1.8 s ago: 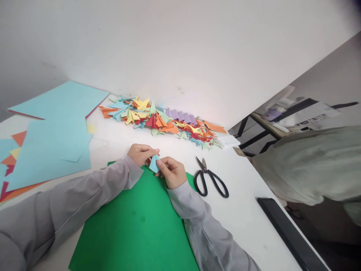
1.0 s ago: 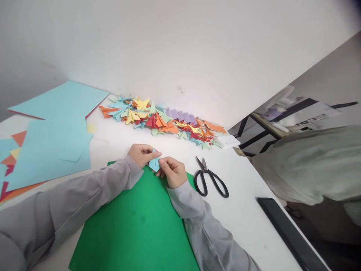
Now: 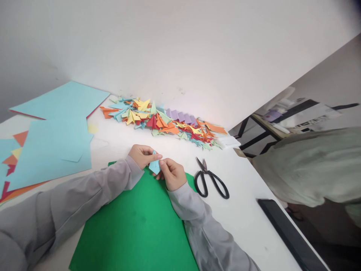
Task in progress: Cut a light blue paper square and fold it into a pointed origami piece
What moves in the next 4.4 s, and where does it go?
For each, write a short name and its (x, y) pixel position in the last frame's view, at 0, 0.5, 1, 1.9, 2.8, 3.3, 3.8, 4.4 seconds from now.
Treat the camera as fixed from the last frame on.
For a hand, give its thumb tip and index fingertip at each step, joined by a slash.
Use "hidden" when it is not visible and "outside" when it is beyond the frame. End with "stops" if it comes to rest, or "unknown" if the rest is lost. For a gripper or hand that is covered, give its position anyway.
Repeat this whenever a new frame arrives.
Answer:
light blue origami piece: (155, 166) (155, 166) (155, 165) (154, 167) (154, 165) (155, 167) (160, 160) (160, 169)
left hand: (164, 158)/(158, 158) (164, 156)/(158, 159) (161, 148)/(158, 157) (164, 153)/(157, 160) (163, 151)/(151, 161) (165, 155)/(152, 164) (164, 157)/(158, 162) (168, 164)/(159, 167)
right hand: (160, 160)/(157, 168) (158, 161)/(158, 169) (158, 162)/(158, 169) (157, 163)/(159, 170) (160, 160)/(161, 173) (157, 162)/(159, 172) (162, 157)/(164, 169) (164, 157)/(166, 171)

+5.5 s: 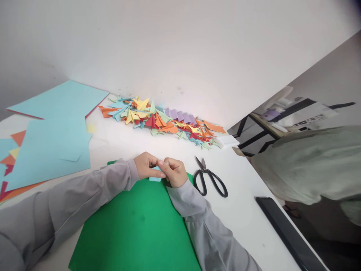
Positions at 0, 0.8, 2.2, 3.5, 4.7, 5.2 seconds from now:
light blue origami piece: (156, 175) (160, 161) (162, 158) (164, 159) (159, 161) (158, 156)
left hand: (166, 177)/(161, 175) (166, 171)/(166, 158) (163, 166)/(166, 152) (160, 168)/(166, 153) (168, 165)/(161, 166) (163, 153)/(155, 155)
right hand: (159, 161)/(166, 175) (168, 154)/(168, 171) (162, 158)/(163, 169) (158, 161)/(160, 172) (163, 155)/(161, 171) (160, 159)/(158, 170)

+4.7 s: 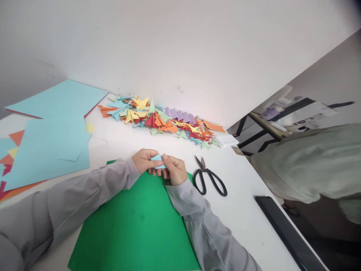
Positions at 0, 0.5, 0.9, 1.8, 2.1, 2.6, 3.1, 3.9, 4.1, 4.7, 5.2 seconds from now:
light blue origami piece: (159, 160) (158, 155) (160, 151) (161, 156) (160, 155) (161, 157) (159, 159) (159, 164) stops
left hand: (168, 164)/(161, 166) (163, 153)/(155, 155) (162, 152)/(158, 151) (163, 155)/(160, 148) (162, 155)/(158, 147) (163, 156)/(159, 151) (164, 159)/(157, 153) (162, 160)/(160, 155) (162, 156)/(161, 153) (166, 160)/(162, 157) (166, 162)/(160, 158)
right hand: (163, 154)/(161, 171) (159, 159)/(158, 170) (160, 157)/(159, 168) (164, 156)/(165, 150) (162, 157)/(166, 148) (162, 157)/(165, 155) (162, 157)/(165, 154) (162, 159)/(163, 157) stops

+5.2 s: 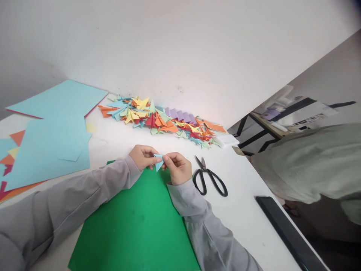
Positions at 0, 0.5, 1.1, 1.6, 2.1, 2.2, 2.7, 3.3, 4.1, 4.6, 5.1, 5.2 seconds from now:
light blue origami piece: (159, 162) (159, 165) (160, 167) (161, 171) (161, 173) (161, 173) (162, 171) (161, 172) (163, 169) (165, 165) (159, 158) (160, 160)
left hand: (166, 162)/(160, 158) (167, 159)/(159, 162) (166, 159)/(160, 164) (167, 161)/(159, 167) (166, 163)/(160, 169) (166, 163)/(160, 168) (167, 160)/(156, 165) (165, 162)/(159, 167) (166, 157)/(155, 168) (168, 159)/(158, 165) (162, 161)/(156, 161) (164, 164)/(159, 163)
right hand: (164, 156)/(164, 159) (163, 155)/(163, 162) (164, 156)/(163, 164) (163, 156)/(161, 172) (161, 159)/(161, 174) (161, 159)/(161, 174) (166, 156)/(168, 176) (165, 155)/(167, 177) (167, 154)/(166, 174) (172, 151)/(166, 171) (163, 155)/(164, 165) (162, 155)/(164, 164)

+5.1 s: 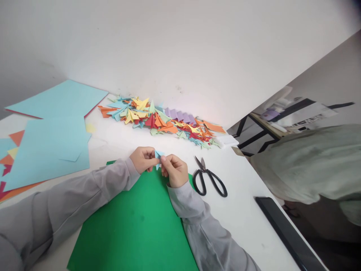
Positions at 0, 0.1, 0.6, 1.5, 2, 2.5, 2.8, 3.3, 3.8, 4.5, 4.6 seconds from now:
light blue origami piece: (159, 158) (160, 160) (162, 161) (160, 159) (159, 163) (161, 160) (161, 161) (159, 164) (159, 162) (160, 166) (161, 167)
left hand: (162, 161)/(156, 162) (163, 165)/(159, 164) (165, 158)/(157, 154) (164, 157)/(159, 155) (162, 158)/(159, 155) (162, 156)/(161, 152) (160, 156)/(162, 153) (165, 156)/(162, 157) (165, 162)/(161, 155) (167, 160)/(160, 164) (167, 160)/(161, 164)
right hand: (163, 156)/(164, 165) (162, 156)/(163, 164) (168, 156)/(168, 161) (162, 158)/(163, 153) (162, 160)/(163, 156) (165, 158)/(166, 154) (165, 158)/(166, 153) (165, 158)/(164, 155) (164, 155)/(163, 160) (164, 156)/(163, 163) (165, 156)/(164, 163)

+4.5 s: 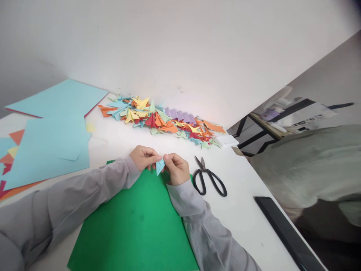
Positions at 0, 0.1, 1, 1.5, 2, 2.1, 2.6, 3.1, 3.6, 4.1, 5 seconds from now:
light blue origami piece: (160, 166) (161, 166) (162, 168) (161, 175) (162, 172) (162, 172) (161, 172) (163, 167) (163, 168) (160, 164) (159, 161)
left hand: (167, 160)/(160, 163) (167, 159)/(161, 163) (165, 160)/(158, 165) (166, 165)/(160, 169) (166, 163)/(161, 168) (166, 163)/(159, 168) (166, 164)/(157, 168) (166, 154)/(159, 165) (166, 159)/(157, 162) (166, 161)/(160, 157) (162, 153)/(156, 155)
right hand: (164, 155)/(163, 163) (165, 156)/(164, 163) (167, 156)/(166, 167) (160, 159)/(159, 174) (165, 156)/(168, 177) (167, 155)/(169, 176) (166, 158)/(170, 175) (169, 154)/(171, 173) (169, 153)/(171, 173) (168, 153)/(165, 170) (167, 156)/(166, 148)

